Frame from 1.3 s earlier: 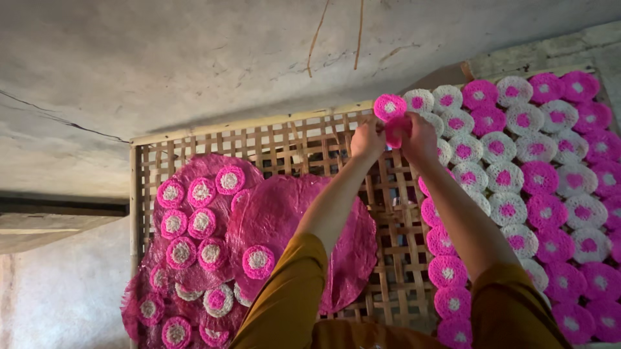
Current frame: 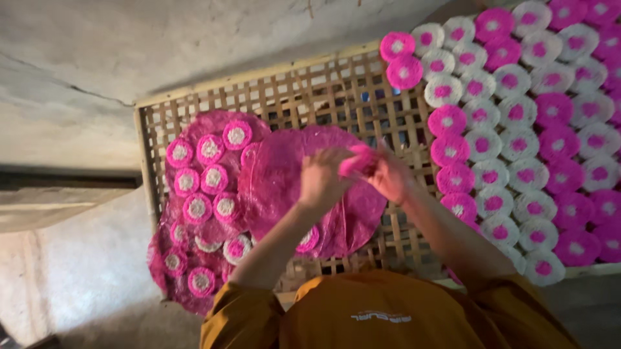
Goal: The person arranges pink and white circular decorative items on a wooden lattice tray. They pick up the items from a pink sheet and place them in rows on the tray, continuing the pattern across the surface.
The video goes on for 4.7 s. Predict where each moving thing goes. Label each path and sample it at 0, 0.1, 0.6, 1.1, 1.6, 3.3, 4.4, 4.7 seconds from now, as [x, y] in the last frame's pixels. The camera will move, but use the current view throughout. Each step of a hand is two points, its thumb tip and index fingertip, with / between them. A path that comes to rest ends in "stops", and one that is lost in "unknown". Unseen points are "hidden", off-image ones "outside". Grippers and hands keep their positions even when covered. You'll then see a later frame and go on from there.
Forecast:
round pink plastic sheet: [310, 192] [310, 192] [310, 192] [310, 192] [310, 192] [395, 149] hidden hidden
round pink plastic sheet: [213, 174] [213, 174] [213, 174] [213, 174] [213, 174] [213, 174] [213, 174] [231, 170]
pink disc with white center: [357, 162] [382, 145] [403, 101] [398, 103] stops
pink disc with white center: [306, 238] [306, 238] [306, 238] [306, 238] [314, 220] hidden [402, 123] [402, 123]
pink disc with white center: [252, 155] [252, 155] [252, 155] [252, 155] [252, 155] [252, 155] [252, 155] [265, 155]
pink disc with white center: hidden hidden hidden hidden hidden [247, 204] [247, 204] [260, 189]
pink disc with white center: [180, 152] [180, 152] [180, 152] [180, 152] [180, 152] [180, 152] [180, 152] [193, 156]
left hand: [358, 175]/[354, 156] [381, 161]/[362, 129] [392, 101]/[387, 92] [312, 223]/[307, 195] [320, 213]/[317, 208] [296, 205]/[288, 193] [286, 214]/[271, 204] [274, 195]/[271, 186]
right hand: [377, 146]/[359, 150] [391, 135]/[382, 134] [408, 97]/[414, 81] [343, 196]/[339, 177] [356, 180]/[355, 170] [469, 97]/[474, 97] unknown

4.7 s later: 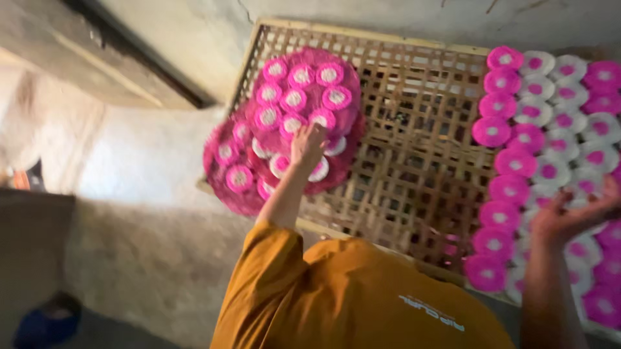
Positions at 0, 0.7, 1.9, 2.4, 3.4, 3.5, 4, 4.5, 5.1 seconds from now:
round pink plastic sheet: [303, 95] [343, 143] stops
pink disc with white center: [329, 74] [365, 118] [459, 136] [472, 130] stops
pink disc with white center: [336, 97] [377, 145] [377, 145] [387, 141] [457, 162] [466, 157] stops
pink disc with white center: [321, 120] [364, 180] [364, 180] [364, 180] [360, 181] [360, 181] [401, 206] [448, 189] [453, 189]
pink disc with white center: [276, 70] [308, 106] stops
pink disc with white center: [301, 76] [339, 117] stops
pink disc with white center: [269, 94] [302, 135] stops
pink disc with white center: [293, 100] hidden [338, 137] stops
pink disc with white center: [267, 117] hidden [313, 155] stops
pink disc with white center: [292, 126] [336, 178] stops
left hand: [326, 136]/[327, 127] [367, 134]/[368, 118] [450, 133]/[451, 123] [391, 138]/[381, 136] [407, 163]/[412, 150] [372, 172]/[380, 156] [414, 204]/[410, 191] [448, 176]/[452, 168] [335, 121]/[338, 99]
right hand: [578, 194]/[609, 188] [414, 190]/[417, 184] [467, 138]/[474, 128] [415, 163]/[417, 159] [456, 171]/[476, 160] [435, 184]/[450, 173] [403, 201]/[393, 200] [459, 183]/[469, 175] [454, 182]/[476, 173]

